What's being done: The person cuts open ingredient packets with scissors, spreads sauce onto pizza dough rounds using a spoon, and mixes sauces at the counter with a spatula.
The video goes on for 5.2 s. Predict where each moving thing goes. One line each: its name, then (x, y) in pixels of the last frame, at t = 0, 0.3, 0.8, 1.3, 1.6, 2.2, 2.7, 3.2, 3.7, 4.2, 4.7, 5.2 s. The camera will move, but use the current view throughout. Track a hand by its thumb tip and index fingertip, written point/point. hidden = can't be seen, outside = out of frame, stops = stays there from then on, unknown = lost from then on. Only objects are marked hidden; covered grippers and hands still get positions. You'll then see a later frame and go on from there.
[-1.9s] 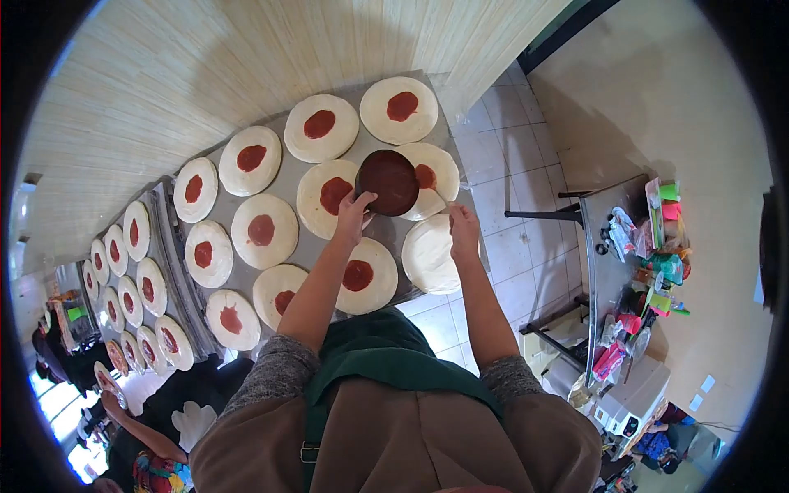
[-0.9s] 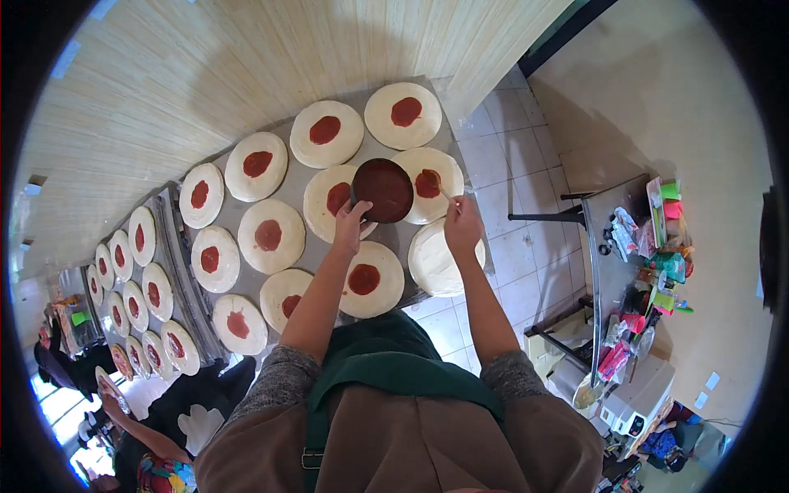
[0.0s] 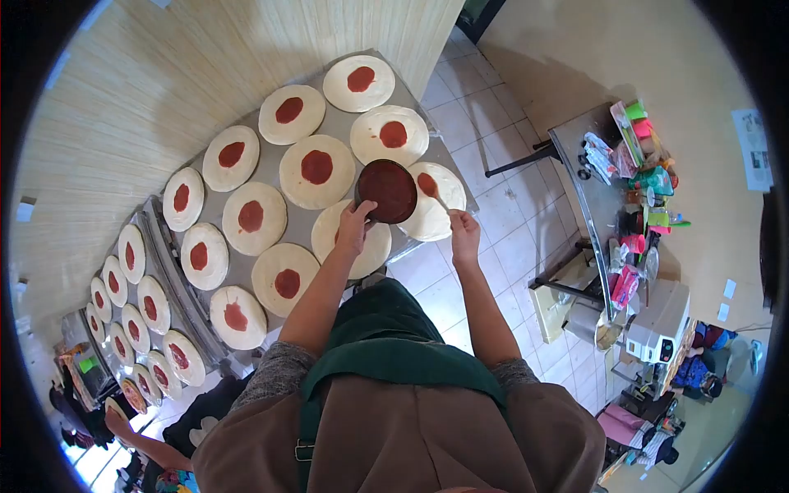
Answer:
dark round sauce bowl: (386, 192) (389, 205) (396, 210) (392, 211) (397, 212) (370, 222) (348, 257) (329, 275) (309, 293) (287, 303) (260, 336) (261, 374)
small wooden spoon: (436, 196) (440, 211) (430, 217) (423, 217) (413, 224) (442, 211) (438, 213) (355, 264) (334, 280) (305, 288) (268, 324) (221, 340)
left hand: (372, 203)/(371, 198) (376, 218)/(375, 211) (382, 223)/(381, 216) (378, 223)/(377, 215) (385, 224)/(383, 214) (352, 237)/(356, 230) (331, 274)/(336, 265) (312, 299)/(320, 287) (295, 316)/(301, 300) (278, 329)/(279, 311) (259, 360)/(258, 347) (266, 394)/(267, 387)
right hand: (452, 209)/(449, 211) (453, 226)/(456, 227) (445, 236)/(440, 239) (438, 234)/(442, 234) (429, 237)/(425, 240) (452, 226)/(455, 227) (449, 231)/(452, 230) (376, 278)/(377, 277) (350, 290)/(355, 287) (313, 292)/(318, 287) (272, 322)/(276, 320) (228, 338)/(231, 332)

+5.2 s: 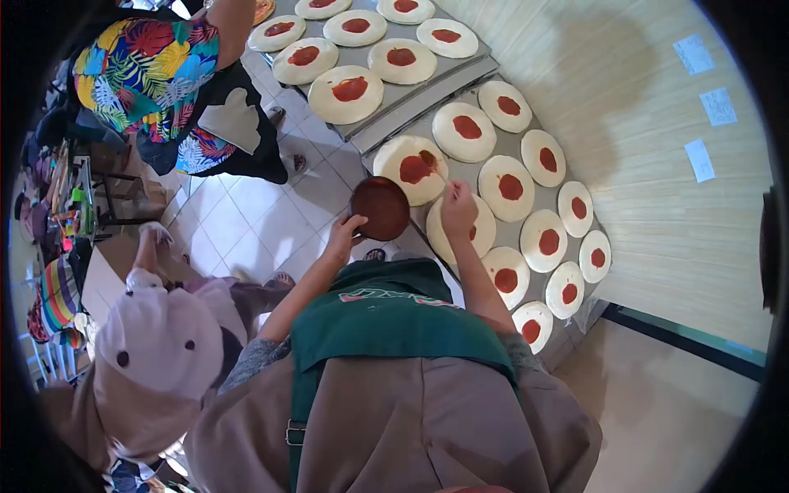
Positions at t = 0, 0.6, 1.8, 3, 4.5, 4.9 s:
dark round sauce bowl: (380, 208) (421, 228) (524, 462) (532, 465) stops
small wooden spoon: (438, 171) (456, 231) (523, 478) (533, 480) stops
green-handled white spatula: hidden hidden outside outside (531, 476) (530, 477)
left hand: (363, 218)/(363, 215) (399, 231)/(401, 227) (531, 460)/(524, 456) (537, 459)/(529, 456) (542, 453)/(536, 448) (543, 453)/(537, 450)
right hand: (447, 184)/(449, 186) (468, 243)/(463, 247) (489, 488)/(486, 485) outside (518, 470)/(516, 472) (518, 473)/(516, 475)

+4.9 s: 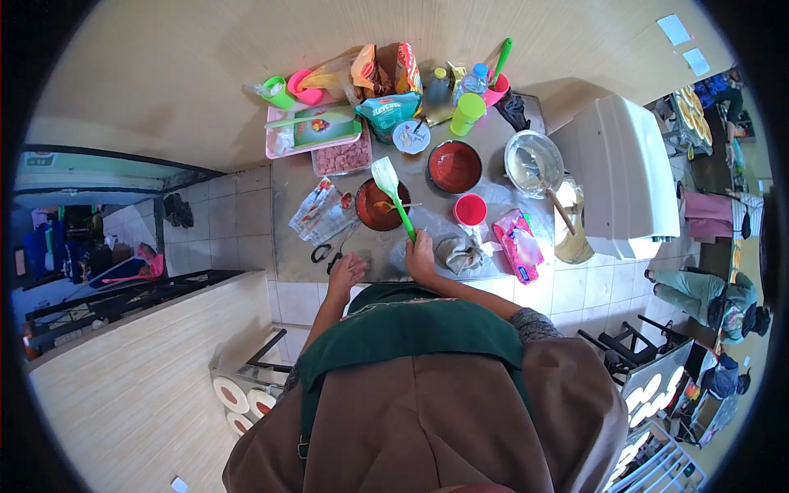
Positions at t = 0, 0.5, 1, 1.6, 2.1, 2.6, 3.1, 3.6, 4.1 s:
green ketchup pouch: (388, 115) (388, 115) (376, 116) (367, 105) (469, 192) (470, 222) (469, 219) (479, 213) (479, 216)
left hand: (347, 255)/(355, 254) (345, 256)/(352, 257) (337, 250)/(344, 251) (109, 186)/(104, 197) (421, 225)/(448, 210) (447, 242)/(457, 245) (447, 236)/(458, 241) (454, 225)/(466, 228) (454, 226)/(464, 230)
right hand: (409, 241)/(414, 233) (403, 232)/(414, 216) (388, 98)/(390, 98) (394, 78)/(391, 68) (474, 148)/(484, 162) (475, 180)/(491, 181) (470, 175)/(488, 179) (492, 174)/(491, 171) (488, 180)/(491, 176)

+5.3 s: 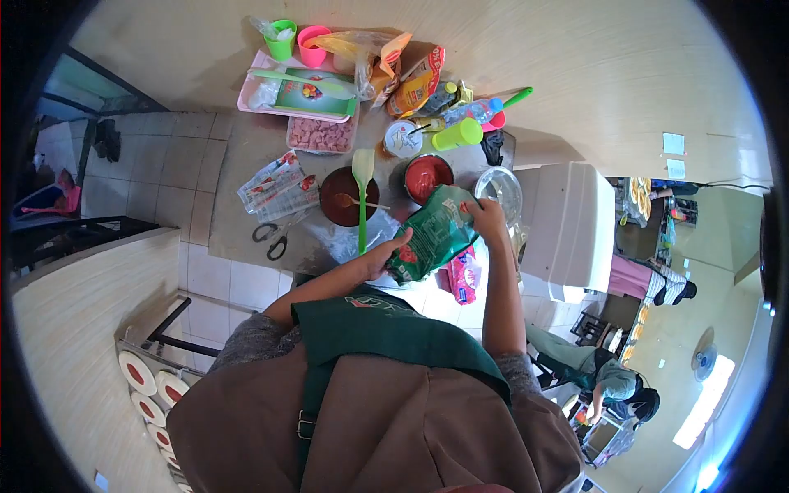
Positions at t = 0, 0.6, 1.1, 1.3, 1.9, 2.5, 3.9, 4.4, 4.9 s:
small wooden spoon: (369, 203) (369, 203) (369, 203) (369, 203) (369, 203) (372, 211) (450, 196) (377, 236) (246, 449)
green-handled white spatula: (362, 203) (362, 203) (362, 203) (362, 203) (362, 203) (350, 197) (343, 199) stops
green ketchup pouch: (434, 234) (402, 108) (386, 105) stops
dark round sauce bowl: (428, 176) (428, 176) (428, 176) (428, 176) (428, 176) (428, 176) (441, 184) (349, 269) (237, 442)
left hand: (408, 230)/(424, 246) (341, 207)/(345, 199) (296, 229)/(303, 229) (283, 215)/(305, 212) (323, 221)/(327, 219) (338, 240)/(336, 245) (417, 187)/(416, 181) (339, 290)/(330, 254) (244, 458)/(235, 443)
right hand: (467, 203)/(468, 211) (444, 87)/(439, 83) (406, 87)/(404, 81) (401, 95)/(404, 95) (410, 126)/(420, 107) (395, 229)/(395, 227) (464, 184)/(464, 185) (385, 220)/(392, 214) (248, 454)/(245, 450)

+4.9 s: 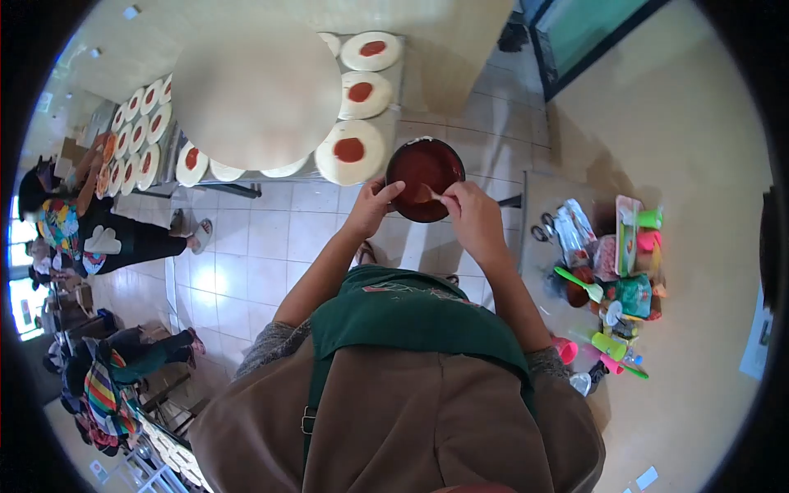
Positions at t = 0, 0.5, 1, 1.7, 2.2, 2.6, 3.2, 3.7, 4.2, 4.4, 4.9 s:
small wooden spoon: (434, 195) (313, 140) (297, 102) (372, 42) (332, 82) (352, 71) (319, 98) (314, 116) (309, 125) (307, 132) (333, 131)
dark round sauce bowl: (425, 180) (303, 128) (288, 85) (321, 62) (321, 58) (303, 70) (309, 80) (306, 96) (305, 107) (308, 111) (277, 114)
left hand: (399, 183)/(405, 174) (283, 136)/(293, 131) (271, 89)/(282, 94) (306, 65)/(313, 70) (309, 56)/(316, 63) (293, 71)/(299, 78) (297, 79)/(305, 84) (295, 92)/(303, 95) (292, 101)/(300, 105) (295, 107)/(301, 112) (265, 114)/(273, 118)
right hand: (444, 198)/(451, 197) (327, 142)/(328, 139) (313, 97)/(312, 103) (378, 44)/(380, 46) (342, 81)/(342, 84) (356, 75)/(356, 76) (328, 97)/(330, 96) (324, 117)/(326, 118) (318, 126)/(321, 127) (318, 134)/(317, 137) (339, 140)/(341, 138)

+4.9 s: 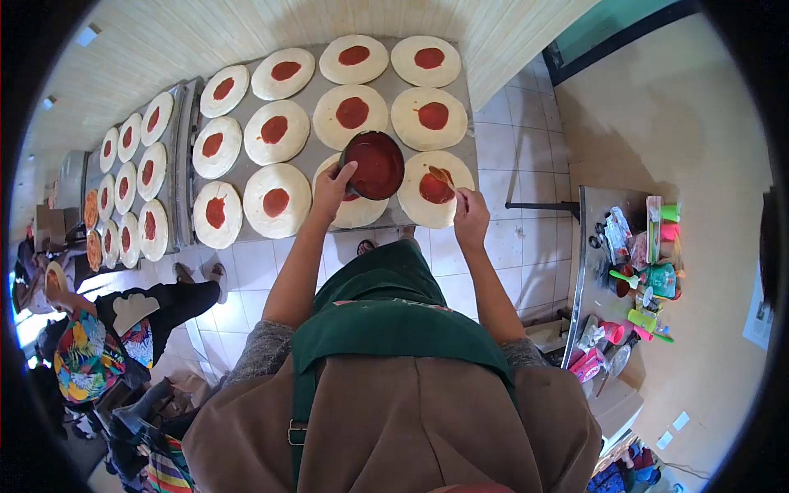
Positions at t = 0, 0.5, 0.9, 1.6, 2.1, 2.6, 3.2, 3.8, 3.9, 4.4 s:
small wooden spoon: (448, 184) (368, 193) (337, 200) (321, 201) (334, 187) (334, 152) (322, 133) (313, 160) (312, 141) (351, 43)
dark round sauce bowl: (372, 165) (348, 180) (303, 188) (305, 195) (316, 178) (306, 158) (303, 147) (298, 138) (295, 127) (297, 88)
left hand: (353, 164)/(357, 165) (328, 181)/(331, 173) (283, 194)/(292, 195) (285, 201)/(288, 194) (295, 183)/(298, 177) (283, 167)/(292, 164) (283, 153)/(290, 152) (278, 139)/(286, 140) (273, 130)/(283, 132) (276, 91)/(285, 96)
right hand: (458, 196)/(459, 192) (388, 196)/(386, 192) (356, 201)/(353, 201) (335, 197)/(336, 192) (348, 183)/(348, 181) (354, 150)/(352, 152) (340, 127)/(339, 124) (329, 156)/(328, 158) (330, 137)/(328, 141) (359, 45)/(360, 43)

